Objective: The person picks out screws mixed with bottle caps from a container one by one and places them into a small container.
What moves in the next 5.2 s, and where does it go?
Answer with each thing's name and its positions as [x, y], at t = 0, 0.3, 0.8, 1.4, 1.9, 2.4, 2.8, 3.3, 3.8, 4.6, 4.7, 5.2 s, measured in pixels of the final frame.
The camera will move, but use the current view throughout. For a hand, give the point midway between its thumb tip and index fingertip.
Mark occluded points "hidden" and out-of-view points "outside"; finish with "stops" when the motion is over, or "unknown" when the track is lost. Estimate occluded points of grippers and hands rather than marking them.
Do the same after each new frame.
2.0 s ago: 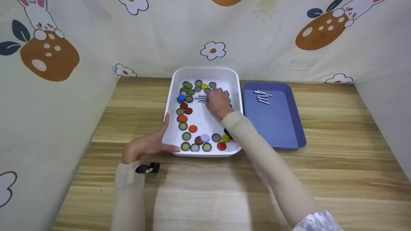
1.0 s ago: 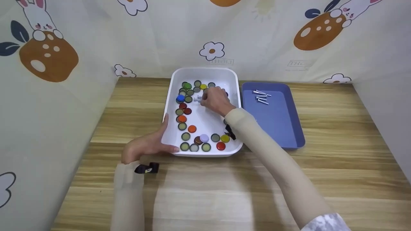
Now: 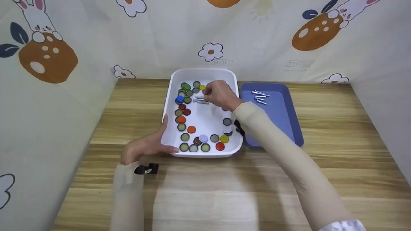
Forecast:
thin silver screw: [202, 96] [208, 94] [220, 93] [233, 92] [242, 92] [249, 95] [257, 98] [259, 102] [261, 105] stops
right hand: [201, 100] [209, 96] [222, 95] [236, 95] [245, 95] [253, 99] [259, 101] [262, 103] [264, 106] stops

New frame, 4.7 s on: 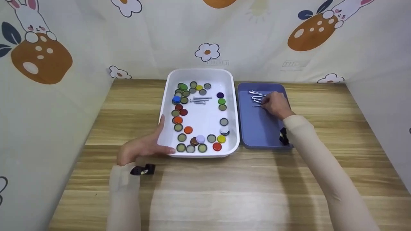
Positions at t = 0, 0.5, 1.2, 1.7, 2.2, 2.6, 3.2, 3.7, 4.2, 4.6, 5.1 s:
right hand: [260, 107] [261, 106] [259, 105] [252, 102] [246, 99] [240, 99] [232, 98] [225, 99] [215, 96] [211, 94] [206, 91]

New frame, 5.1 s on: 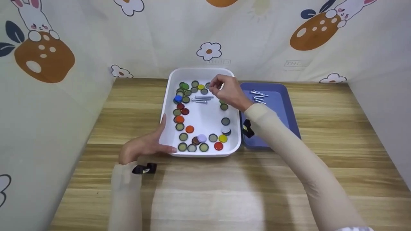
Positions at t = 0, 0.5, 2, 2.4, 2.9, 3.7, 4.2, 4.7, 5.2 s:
right hand: [208, 90] [204, 89] [196, 90] [197, 92] [199, 96] [206, 104] stops

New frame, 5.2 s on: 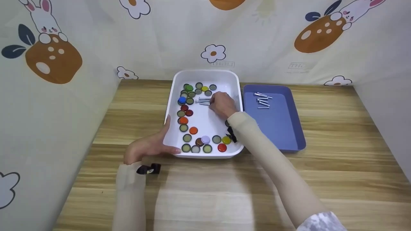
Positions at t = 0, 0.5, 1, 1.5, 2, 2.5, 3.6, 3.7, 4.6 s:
silver screw: [205, 105] [204, 106] [203, 106] [201, 103] [198, 101] [204, 100] [218, 97] [220, 97] [236, 99]
right hand: [209, 107] [206, 107] [205, 107] [201, 106] [201, 103] [205, 103] [221, 100] [223, 100] [238, 102]

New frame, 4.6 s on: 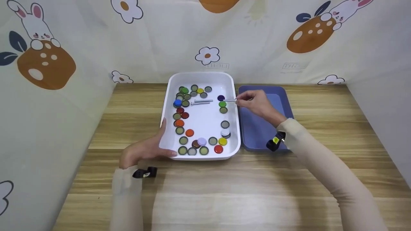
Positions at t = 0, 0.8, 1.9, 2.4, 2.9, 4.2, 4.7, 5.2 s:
silver screw: [231, 100] [241, 100] [255, 102] [258, 109] [259, 110] [259, 110] [259, 110] hidden
right hand: [233, 103] [245, 103] [259, 105] [261, 111] [262, 114] [264, 114] [257, 108] [244, 107]

